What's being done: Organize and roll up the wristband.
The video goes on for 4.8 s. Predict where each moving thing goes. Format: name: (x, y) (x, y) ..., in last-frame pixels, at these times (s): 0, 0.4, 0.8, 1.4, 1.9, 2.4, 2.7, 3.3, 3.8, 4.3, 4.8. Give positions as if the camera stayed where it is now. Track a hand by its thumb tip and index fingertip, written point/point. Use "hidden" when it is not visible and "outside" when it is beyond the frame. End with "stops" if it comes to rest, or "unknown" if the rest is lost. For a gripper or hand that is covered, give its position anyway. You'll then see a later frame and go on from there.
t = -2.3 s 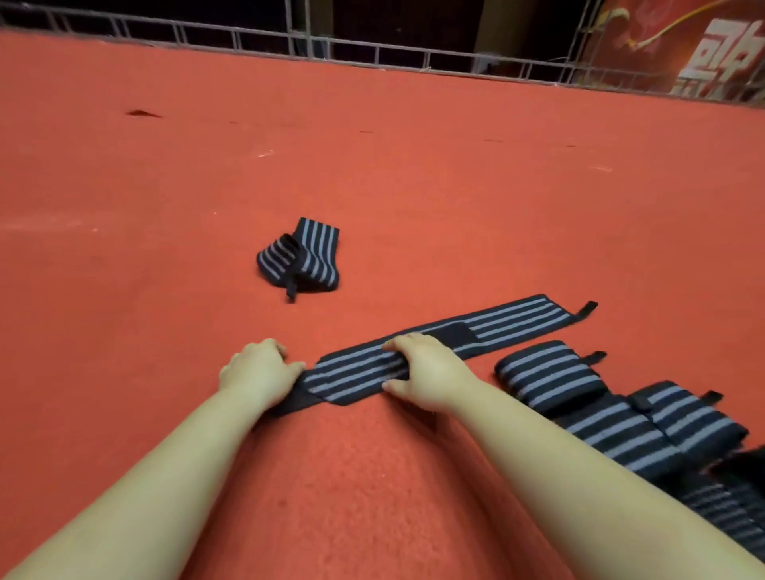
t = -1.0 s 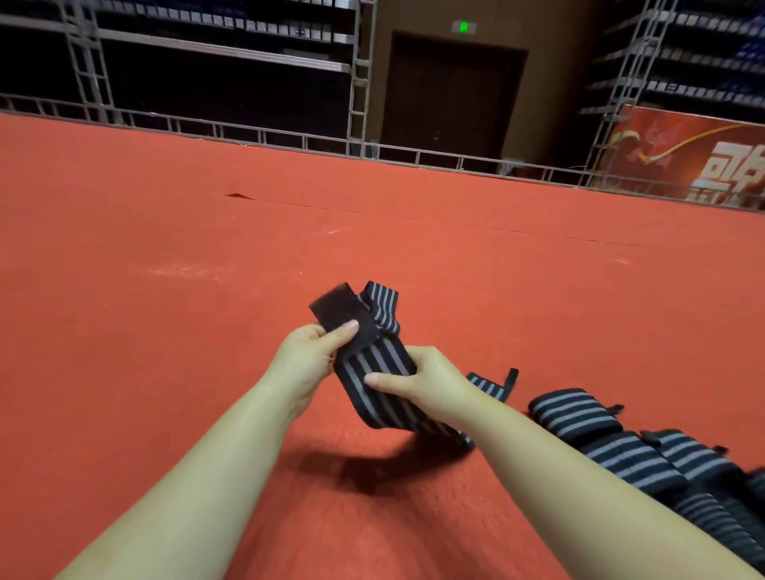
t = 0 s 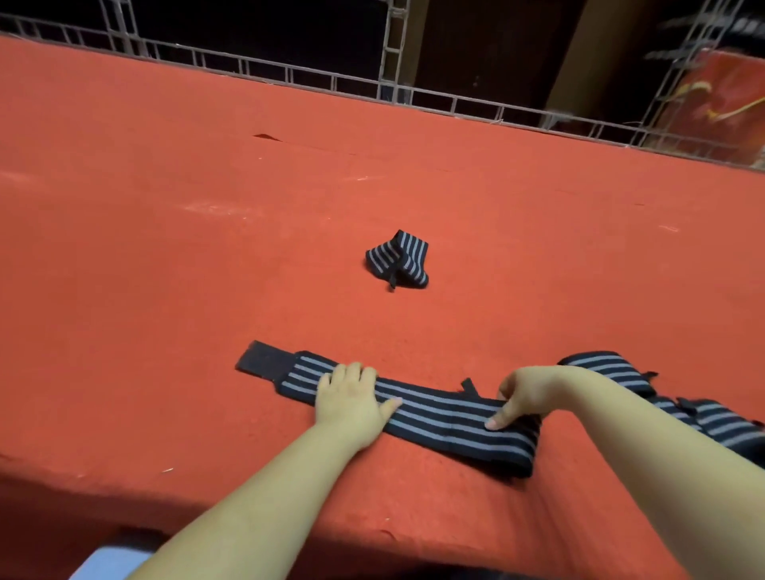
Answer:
black wristband with grey stripes: (424, 415) (442, 417) (418, 420) (417, 429) stops
black wristband with grey stripes: (398, 259) (398, 259) (398, 259) (398, 259) (400, 252) (411, 270) (431, 289) (509, 365) (469, 377) (394, 388) (383, 387)
left hand: (404, 392)/(376, 368) (450, 397)/(437, 378) (457, 375)/(446, 368) (391, 306)/(372, 289) (391, 266)/(368, 235) (396, 277)/(394, 288) unknown
right hand: (482, 426)/(500, 418) (584, 417)/(605, 415) (539, 384)/(547, 385) (410, 319)/(432, 295) (408, 278)/(412, 273) (422, 291)/(418, 290) unknown

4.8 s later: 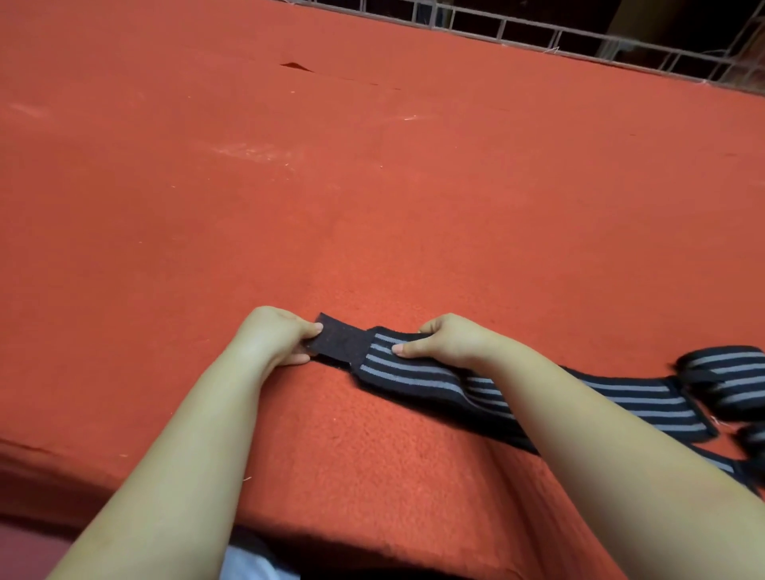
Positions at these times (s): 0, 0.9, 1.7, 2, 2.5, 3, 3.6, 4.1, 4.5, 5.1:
black wristband with grey stripes: (490, 422) (490, 422) (490, 422) (490, 422) (495, 424) (499, 425) (495, 430) (554, 436) (637, 449) (621, 445)
black wristband with grey stripes: (490, 389) (550, 395) (517, 410) (559, 420) (548, 425) (547, 431) (538, 439) (588, 445) (687, 471) (654, 459)
left hand: (319, 328)/(318, 334) (354, 317)/(332, 320) (447, 329)/(428, 299) (554, 412)/(519, 362) (556, 414)/(523, 361) (548, 390)/(515, 384) (504, 387)/(453, 384) (527, 395)/(488, 388) (487, 486)/(465, 385) (372, 384)/(401, 371)
right hand: (391, 350)/(405, 358) (390, 356)/(406, 361) (539, 410)/(566, 390) (569, 425)/(601, 411) (707, 462)/(722, 444) (573, 404)/(573, 401) (581, 410)/(627, 440) (651, 404)/(676, 388) (488, 480)/(488, 390) (509, 421)/(474, 384)

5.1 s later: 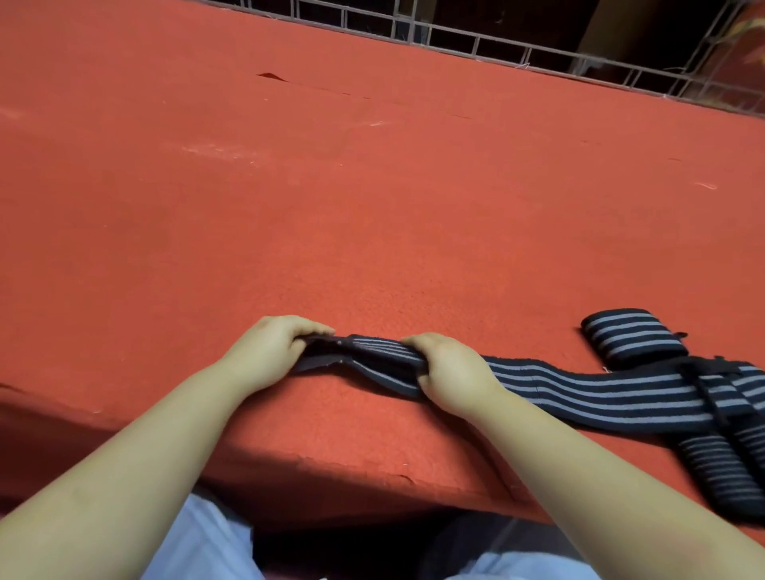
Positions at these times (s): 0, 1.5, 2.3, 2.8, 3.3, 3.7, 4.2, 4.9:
black wristband with grey stripes: (526, 392) (448, 392) (421, 392) (403, 395) (480, 409) (447, 412) (429, 410) (396, 406)
black wristband with grey stripes: (526, 385) (432, 366) (404, 372) (469, 364) (469, 380) (458, 385) (445, 385) (361, 362)
left hand: (305, 337)/(332, 328) (302, 327)/(315, 335) (290, 352)/(276, 359) (286, 351)/(270, 350) (331, 336)/(312, 344) (387, 336)/(374, 327) (441, 350)/(404, 351) (456, 370)/(444, 351)
right hand: (421, 366)/(396, 338) (354, 318)/(383, 338) (327, 340)/(356, 352) (325, 338)/(352, 353) (407, 375)/(429, 361) (479, 384)/(508, 374) (474, 375)/(505, 362) (512, 371)/(532, 365)

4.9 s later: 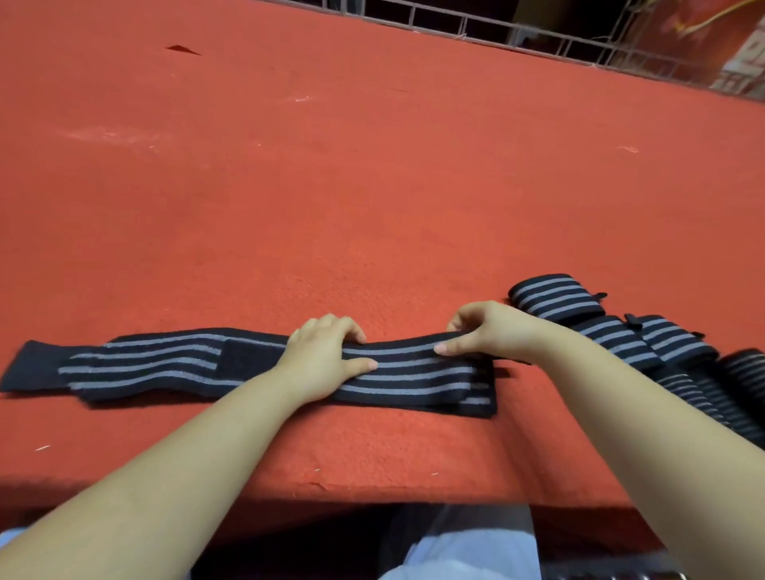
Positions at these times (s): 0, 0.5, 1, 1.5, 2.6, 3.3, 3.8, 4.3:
black wristband with grey stripes: (323, 402) (345, 403) (312, 403) (371, 388) (384, 261) (427, 267) (434, 249) (391, 205)
black wristband with grey stripes: (269, 362) (274, 364) (312, 379) (371, 364) (388, 240) (429, 254) (436, 235) (391, 205)
left hand: (377, 357)/(364, 339) (378, 359)/(366, 339) (350, 350)/(301, 341) (332, 329)/(284, 339) (382, 113)/(398, 126) (394, 142)/(439, 96) unknown
right hand: (431, 352)/(453, 344) (473, 351)/(495, 342) (351, 342)/(375, 346) (423, 310)/(432, 302) (426, 128)/(406, 138) (498, 95)/(429, 140) (496, 69)/(483, 82) (406, 84)/(371, 130)

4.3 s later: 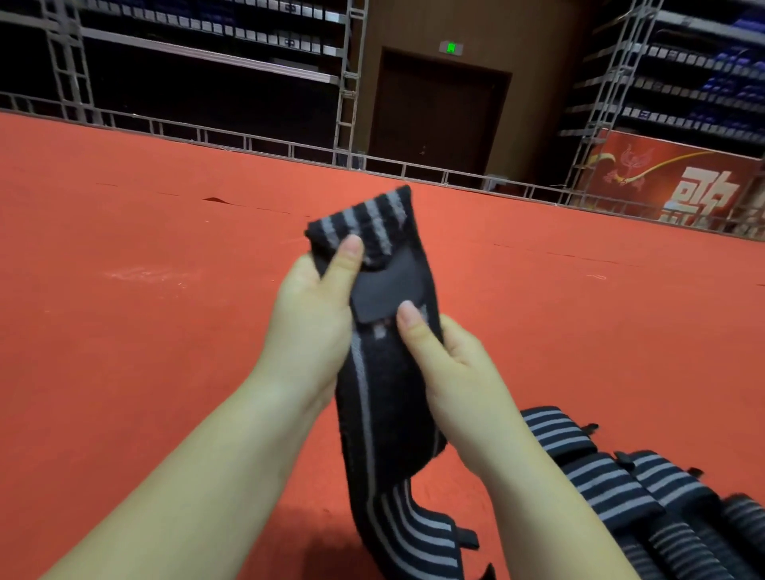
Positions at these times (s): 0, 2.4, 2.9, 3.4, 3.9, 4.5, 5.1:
black wristband with grey stripes: (388, 383) (413, 412) (425, 404) (387, 415) (406, 418) (390, 395) (401, 399)
black wristband with grey stripes: (388, 383) (413, 412) (425, 404) (387, 415) (406, 418) (390, 395) (401, 399)
left hand: (362, 232)/(378, 242) (438, 310)/(433, 327) (420, 338)/(421, 306) (386, 317)/(411, 294) (422, 323)/(414, 284) (374, 362)/(388, 350) (386, 383)/(381, 354)
right hand: (398, 304)/(373, 321) (451, 307)/(441, 300) (467, 319)/(432, 340) (428, 339)/(404, 324) (444, 336)/(451, 300) (463, 329)/(387, 350) (386, 397)/(410, 345)

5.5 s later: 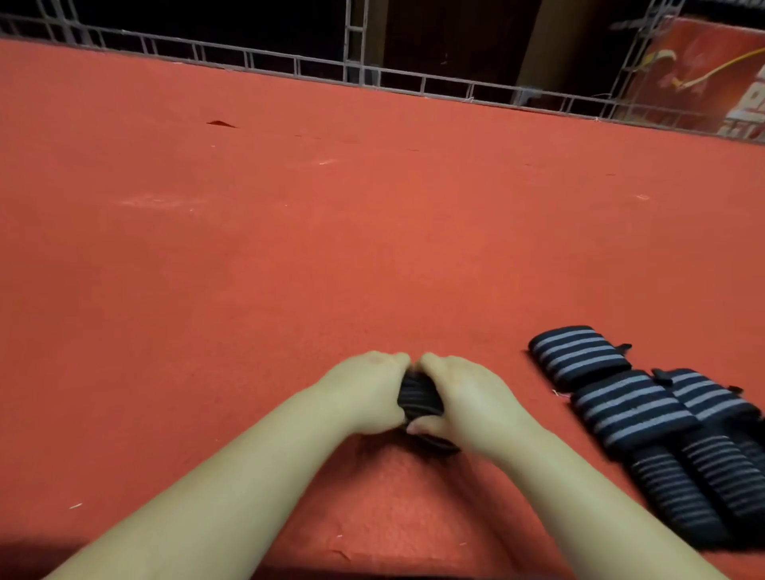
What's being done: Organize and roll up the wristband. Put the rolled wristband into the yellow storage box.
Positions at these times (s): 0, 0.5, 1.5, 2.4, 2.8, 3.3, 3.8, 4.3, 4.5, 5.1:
black wristband with grey stripes: (421, 404) (427, 408) (474, 354) (397, 367) (377, 391) (383, 387) (388, 391) (534, 394) (699, 459) outside
black wristband with grey stripes: (421, 404) (427, 408) (474, 354) (397, 367) (377, 391) (383, 387) (388, 391) (534, 394) (699, 459) outside
rolled black striped wristband: (577, 356) (577, 356) (577, 346) (486, 434) (428, 466) (423, 471) (399, 450) outside outside hidden
left hand: (409, 404)/(406, 377) (409, 407)/(407, 385) (464, 362)/(445, 336) (392, 384)/(366, 353) (364, 412)/(340, 380) (382, 411)/(350, 384) (381, 409)/(358, 384) (513, 407)/(498, 371) (664, 461)/(645, 424) outside
right hand: (404, 418)/(415, 368) (419, 433)/(432, 386) (560, 351)/(527, 339) (460, 424)/(417, 403) (430, 432)/(407, 388) (430, 435)/(417, 407) (428, 435)/(418, 404) (615, 490)/(571, 420) outside/(735, 484) outside

